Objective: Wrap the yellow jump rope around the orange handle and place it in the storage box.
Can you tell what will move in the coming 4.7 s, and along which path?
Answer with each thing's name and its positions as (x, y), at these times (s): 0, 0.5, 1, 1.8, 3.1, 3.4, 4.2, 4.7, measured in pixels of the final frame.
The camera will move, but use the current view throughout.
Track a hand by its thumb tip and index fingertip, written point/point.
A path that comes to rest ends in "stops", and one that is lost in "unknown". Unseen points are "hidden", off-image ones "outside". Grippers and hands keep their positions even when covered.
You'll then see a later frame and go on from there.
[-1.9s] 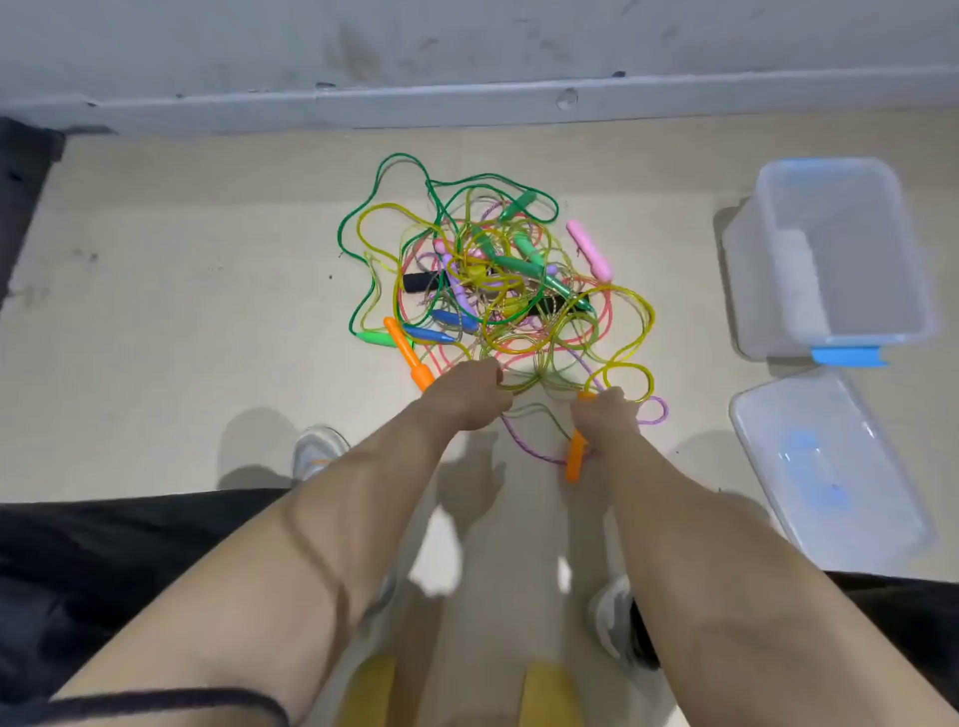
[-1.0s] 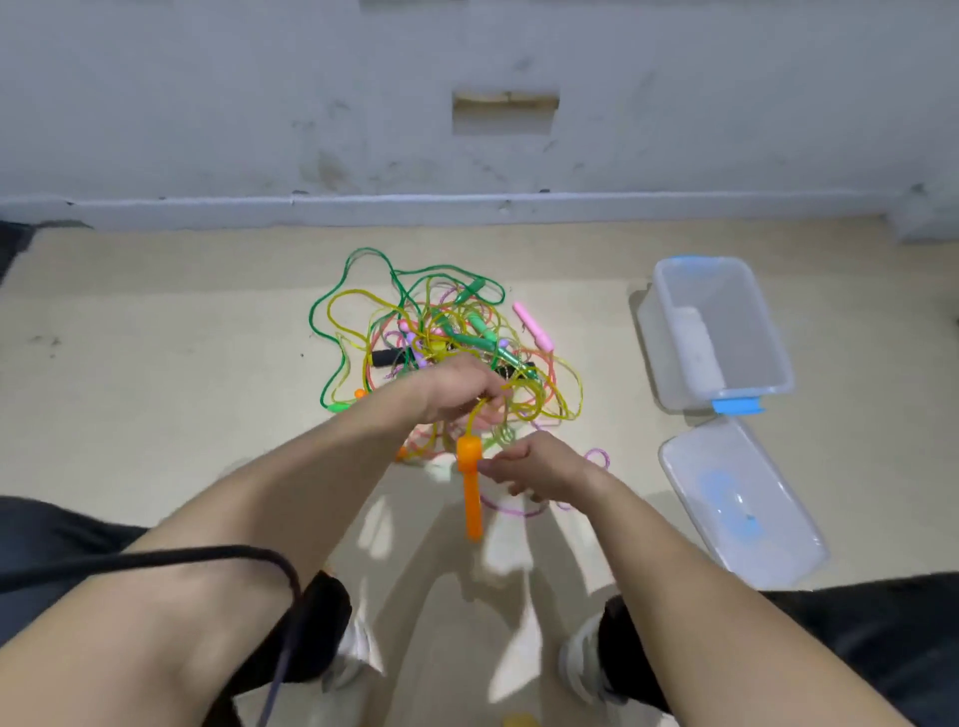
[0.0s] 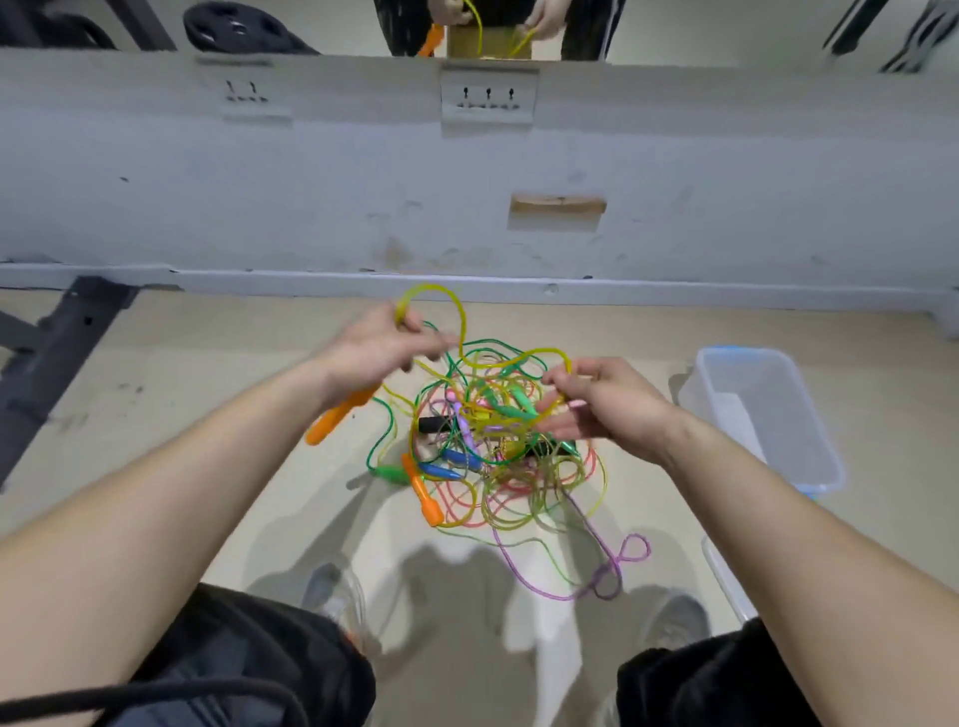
yellow jump rope with orange handles: (457, 360) (483, 351) (464, 368) (438, 368) (438, 363) (443, 373) (413, 363) (509, 393)
left hand: (459, 341)/(425, 344) (506, 356)/(491, 393) (433, 255)/(445, 276) (408, 271)/(423, 281) (410, 265)/(422, 283) (422, 281)/(432, 294) (342, 290)/(353, 314) (561, 359)/(528, 382)
right hand: (553, 374)/(545, 384) (616, 263)/(586, 270) (501, 462)/(508, 463) (489, 463)/(473, 466) (466, 510)/(464, 500) (430, 471)/(430, 437) (623, 405)/(625, 433) (585, 324)/(574, 342)

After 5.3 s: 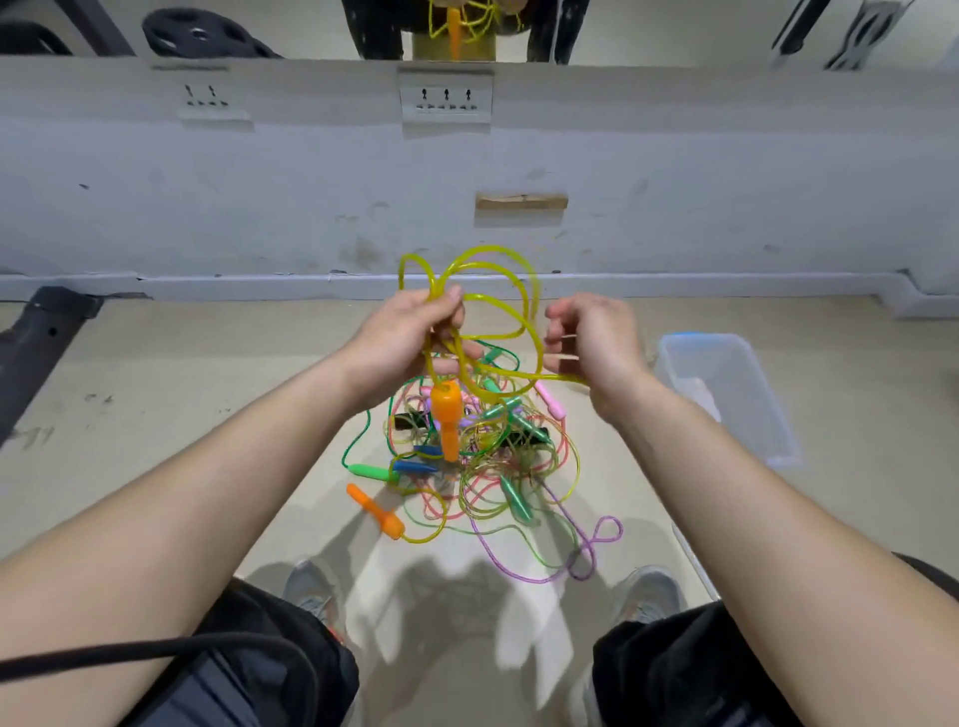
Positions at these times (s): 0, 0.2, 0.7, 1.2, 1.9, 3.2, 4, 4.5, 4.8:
yellow jump rope with orange handles: (462, 352) (447, 336) (419, 340) (420, 363) (471, 390) (447, 397) (463, 389) (492, 413) (493, 425)
left hand: (461, 289)/(459, 319) (429, 258)/(435, 290) (353, 242)/(369, 265) (430, 354)/(439, 353) (477, 343)/(483, 352) (450, 326)/(446, 354) (456, 345)/(463, 357) (444, 364)/(409, 376) (497, 341)/(495, 395)
right hand: (563, 318)/(542, 314) (541, 333)/(543, 318) (486, 424)/(494, 447) (505, 327)/(505, 338) (572, 328)/(555, 336) (513, 321)/(504, 343) (453, 413)/(486, 411) (502, 351)/(499, 378) (497, 337)/(485, 361)

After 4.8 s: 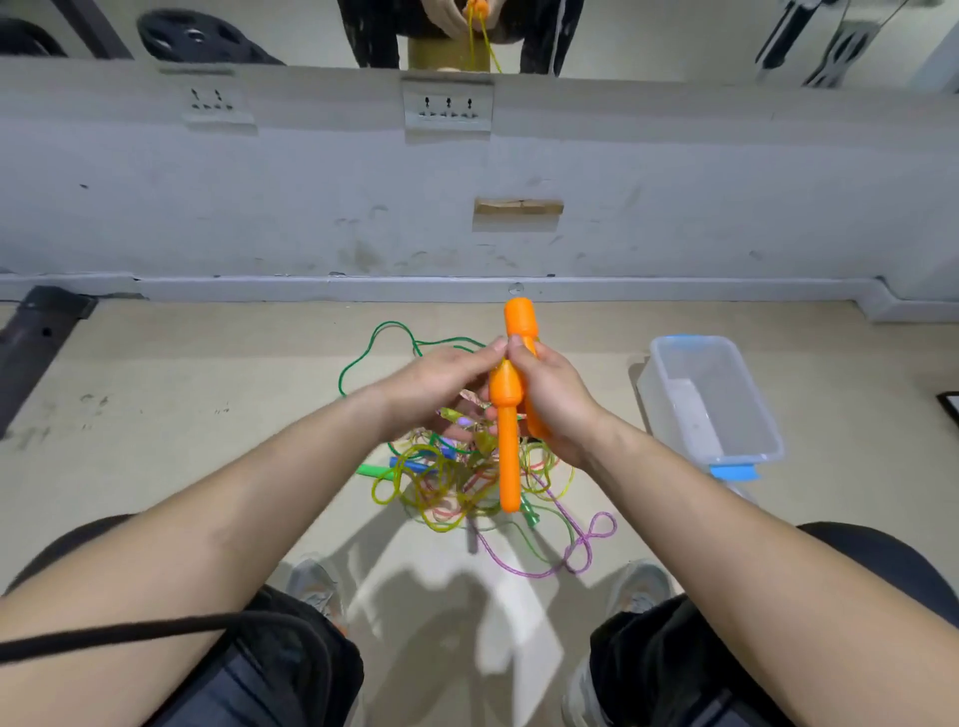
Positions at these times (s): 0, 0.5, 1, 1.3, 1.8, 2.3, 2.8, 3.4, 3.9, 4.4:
yellow jump rope with orange handles: (502, 420) (465, 420) (442, 436) (447, 435) (445, 434) (482, 438) (464, 422) (448, 428) (432, 419) (431, 406)
left hand: (507, 341)/(503, 392) (455, 359)/(478, 361) (485, 391)/(473, 381) (480, 427)/(495, 406) (483, 425)/(495, 435) (493, 403)/(521, 410) (475, 366)/(483, 375) (466, 367)/(466, 362) (430, 365)/(427, 332) (409, 346)/(390, 324)
right hand: (506, 337)/(494, 359) (487, 349)/(449, 370) (442, 419)/(471, 470) (483, 366)/(469, 387) (518, 373)/(523, 406) (519, 362)/(517, 359) (517, 365)/(524, 385) (457, 418)/(466, 436) (467, 409)/(459, 434) (413, 458)/(396, 441)

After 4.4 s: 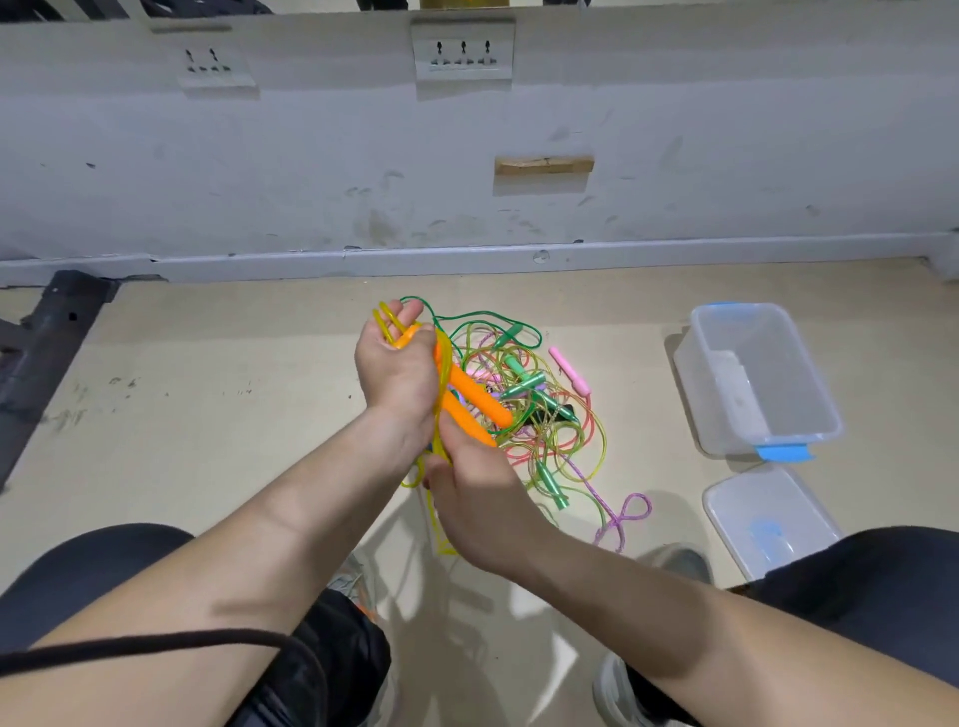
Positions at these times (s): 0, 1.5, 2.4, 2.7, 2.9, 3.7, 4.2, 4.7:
yellow jump rope with orange handles: (450, 393) (494, 434) (493, 433) (488, 437) (485, 439) (470, 425) (487, 429) (479, 414)
left hand: (424, 327)/(402, 303) (518, 434)/(534, 359) (526, 407)/(501, 380) (519, 409)/(503, 386) (508, 417)/(501, 381) (491, 397)/(494, 349) (467, 434)/(500, 388) (462, 414)/(482, 369)
right hand: (430, 452)/(412, 432) (523, 370)/(509, 390) (513, 376)/(506, 384) (517, 378)/(522, 384) (511, 387)/(522, 395) (490, 392)/(500, 400) (508, 388)/(532, 422) (572, 372)/(569, 380)

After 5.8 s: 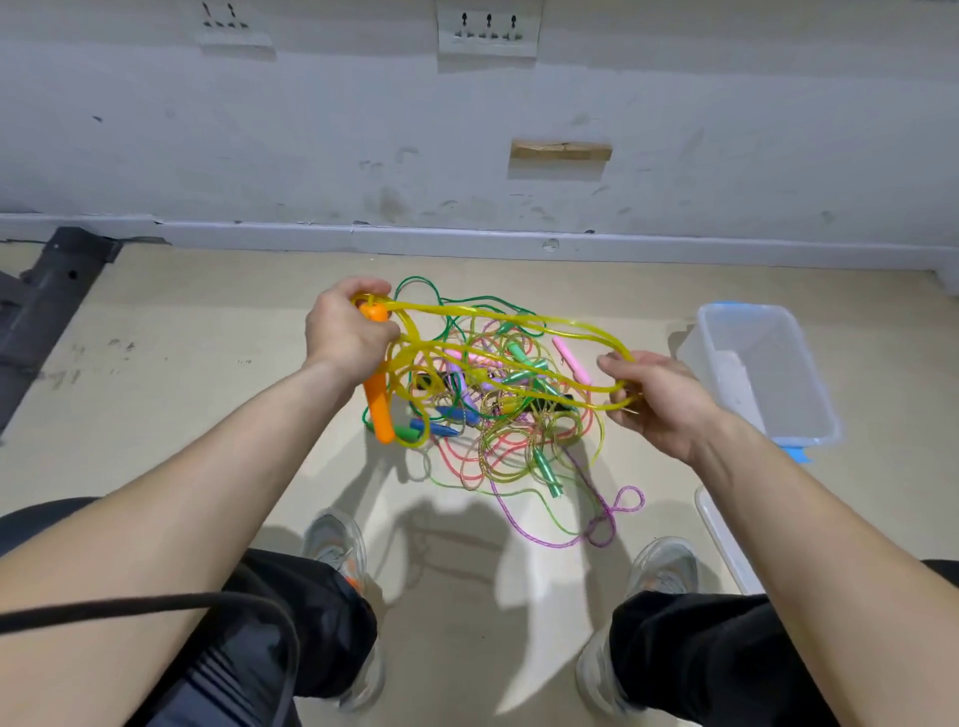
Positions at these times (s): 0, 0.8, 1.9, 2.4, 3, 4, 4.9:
yellow jump rope with orange handles: (442, 360) (470, 389) (445, 358) (478, 393) (488, 391) (486, 404) (490, 379)
left hand: (399, 331)/(393, 289) (477, 367)/(479, 327) (414, 328)/(414, 296) (499, 366)/(512, 320) (497, 324)/(488, 303) (502, 357)/(489, 335) (459, 309)/(474, 301)
right hand: (590, 364)/(601, 365) (495, 403)/(505, 414) (624, 375)/(623, 408) (518, 368)/(517, 332) (482, 431)/(481, 406) (515, 357)/(546, 405) (541, 379)/(534, 402)

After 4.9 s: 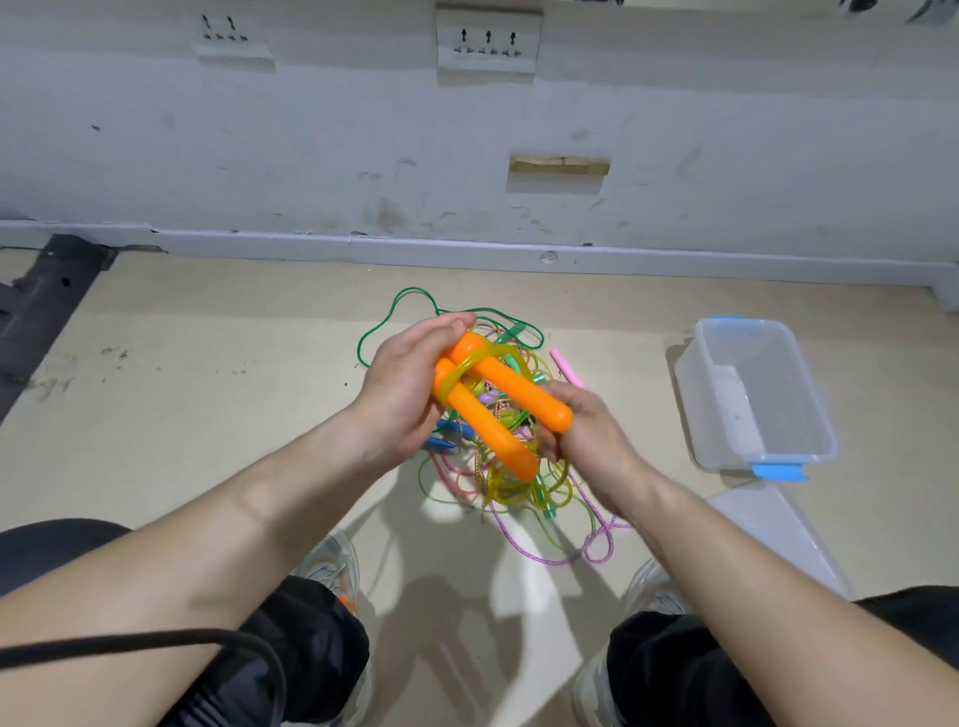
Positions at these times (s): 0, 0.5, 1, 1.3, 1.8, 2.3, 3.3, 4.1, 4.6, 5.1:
yellow jump rope with orange handles: (487, 397) (467, 381) (497, 414) (510, 409) (495, 379) (472, 378) (484, 356) (491, 412) (483, 378) (466, 391)
left hand: (456, 327)/(472, 319) (442, 310)/(440, 306) (498, 348)/(492, 344) (509, 335)/(514, 334) (450, 312)/(454, 313) (454, 317)/(448, 302) (426, 302)/(440, 300) (493, 334)/(500, 330) (426, 318)/(441, 317) (437, 324)/(439, 312)
right hand: (540, 397)/(532, 422) (451, 420)/(474, 459) (499, 394)/(523, 386) (534, 359)/(553, 389) (507, 420)/(507, 440) (454, 433)/(474, 468) (502, 423)/(490, 479) (516, 402)/(531, 405) (503, 409)/(492, 435) (456, 440)/(479, 478)

